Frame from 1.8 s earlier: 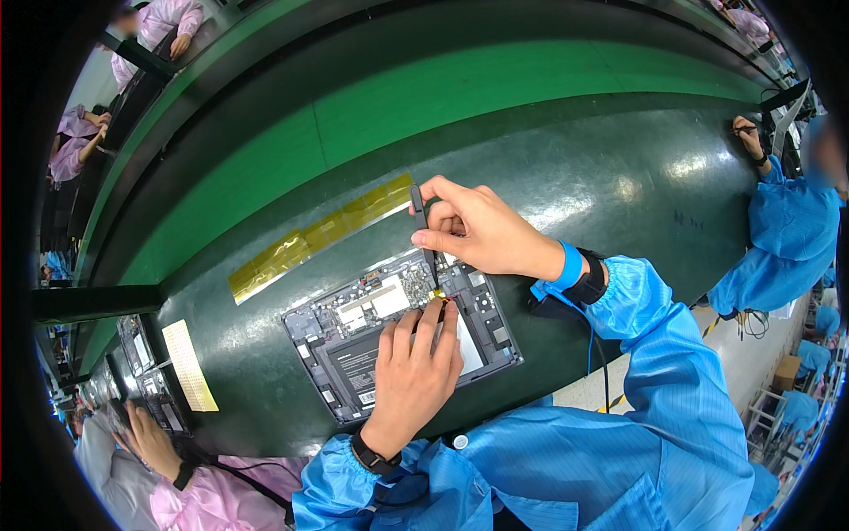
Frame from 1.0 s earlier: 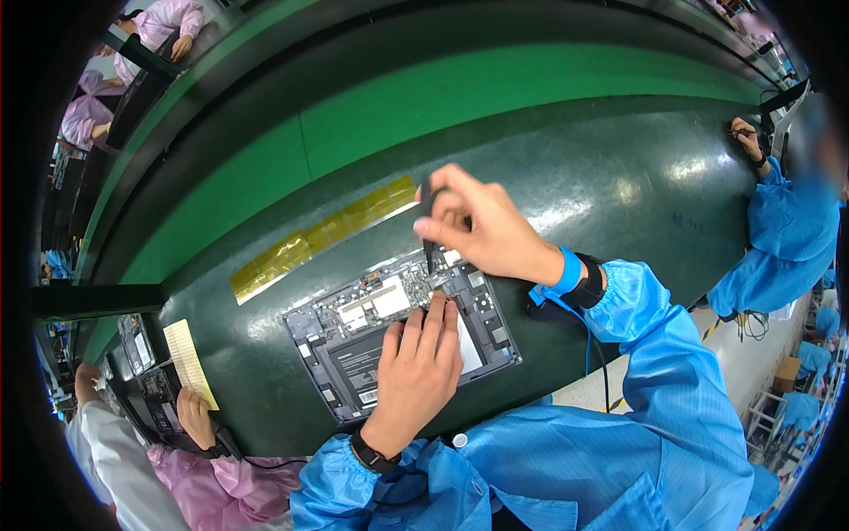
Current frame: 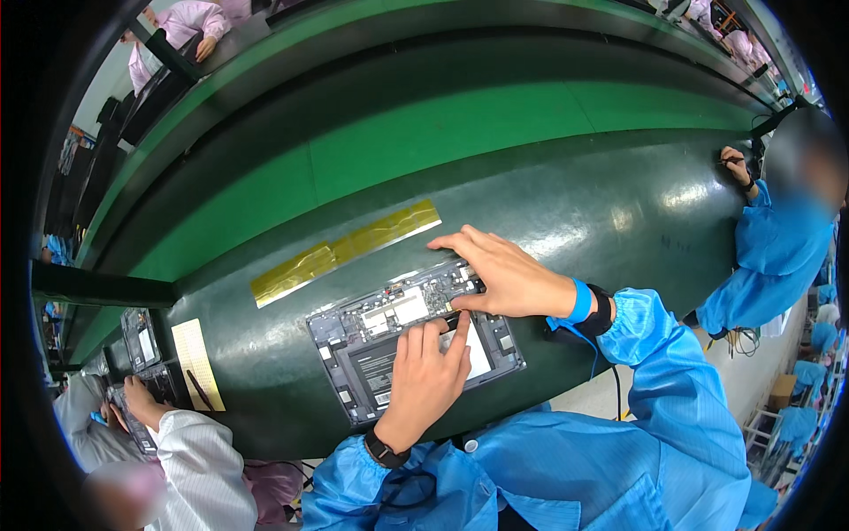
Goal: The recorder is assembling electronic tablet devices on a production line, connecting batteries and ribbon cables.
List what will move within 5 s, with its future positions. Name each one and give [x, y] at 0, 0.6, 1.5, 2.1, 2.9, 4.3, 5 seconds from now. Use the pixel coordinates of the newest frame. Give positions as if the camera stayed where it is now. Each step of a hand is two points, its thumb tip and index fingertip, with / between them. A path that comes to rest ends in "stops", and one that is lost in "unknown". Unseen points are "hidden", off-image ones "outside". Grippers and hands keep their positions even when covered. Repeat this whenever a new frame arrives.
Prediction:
open tablet with exposed battery and circuit board: [415, 341] [415, 340] [420, 328] [386, 121] [382, 129] [317, 154] [318, 153]
left hand: [464, 352]/[464, 317] [411, 372]/[394, 328] [355, 356]/[341, 351] [314, 170]/[302, 161] [323, 164]/[307, 164] [279, 211]/[261, 197] [278, 207]/[256, 195]
right hand: [458, 301]/[437, 248] [459, 312]/[444, 262] [514, 295]/[518, 272] [492, 70]/[488, 70] [466, 100]/[467, 94] [352, 156]/[335, 138] [358, 151]/[338, 133]

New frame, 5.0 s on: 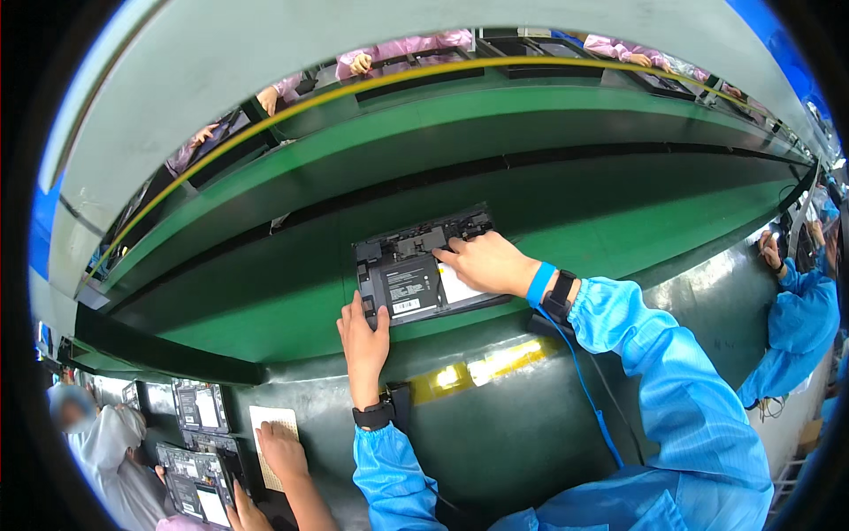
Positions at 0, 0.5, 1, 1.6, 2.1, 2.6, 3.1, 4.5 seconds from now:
open tablet with exposed battery and circuit board: [427, 268] [418, 277] [374, 269] stops
black tweezers: hidden hidden hidden hidden hidden hidden [811, 354] [609, 283]
left hand: [381, 311]/[355, 294] [449, 318]/[439, 293] unknown
right hand: [463, 270]/[444, 251] [657, 265]/[633, 255] [648, 290]/[648, 299] unknown

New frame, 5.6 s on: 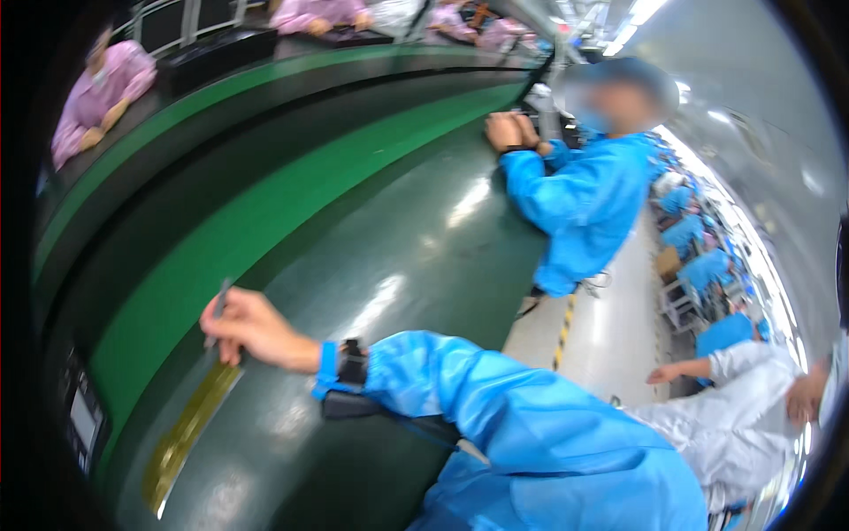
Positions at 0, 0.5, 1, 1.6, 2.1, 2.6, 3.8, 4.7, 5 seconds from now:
black tweezers: [218, 313] [218, 318] [242, 305] [236, 311] [253, 298] [266, 303] [245, 380] [243, 382] [213, 377]
long strip of yellow tape pieces: [188, 430] [188, 430] [188, 430] [188, 430] [188, 430] [242, 429] [244, 424] [235, 419] [235, 419]
right hand: [207, 320]/[209, 321] [207, 322]/[210, 323] [232, 309]/[232, 309] [230, 315]/[228, 313] [243, 306]/[241, 304] [254, 306]/[254, 303] [235, 385]/[242, 378] [233, 388]/[240, 383] [209, 394]/[218, 388]

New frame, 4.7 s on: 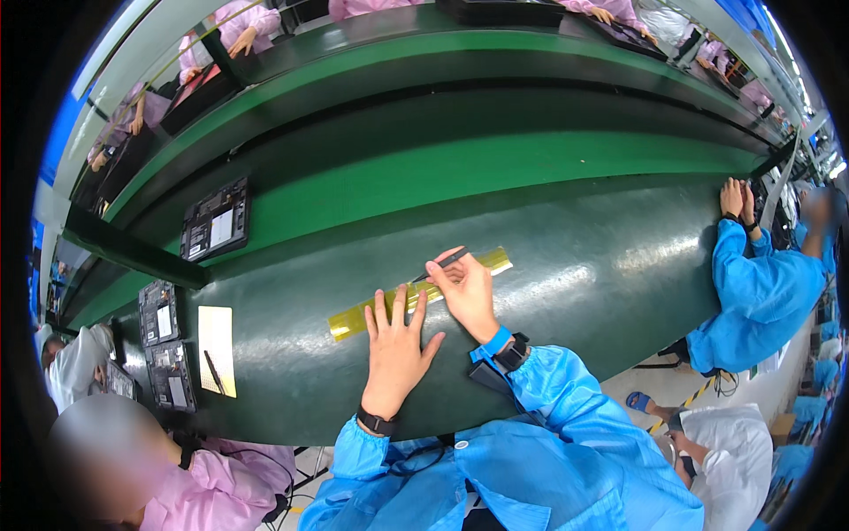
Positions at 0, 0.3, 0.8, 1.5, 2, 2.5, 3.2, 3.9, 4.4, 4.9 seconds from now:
black tweezers: [440, 264] [419, 247] [440, 255] [439, 255] [438, 255] [438, 256] [477, 236] [491, 248] stops
long strip of yellow tape pieces: [421, 293] [421, 293] [421, 293] [421, 293] [421, 293] [421, 293] [439, 265] [450, 271] stops
left hand: [438, 335]/[422, 293] [409, 323]/[400, 283] [429, 327]/[422, 285] [435, 324]/[419, 281] unknown
right hand: [430, 263]/[436, 263] [407, 256]/[416, 256] [425, 256]/[433, 253] [427, 256]/[435, 253] [426, 256]/[433, 256] [427, 256]/[435, 256] [470, 233]/[472, 231] [481, 248]/[484, 244] stops

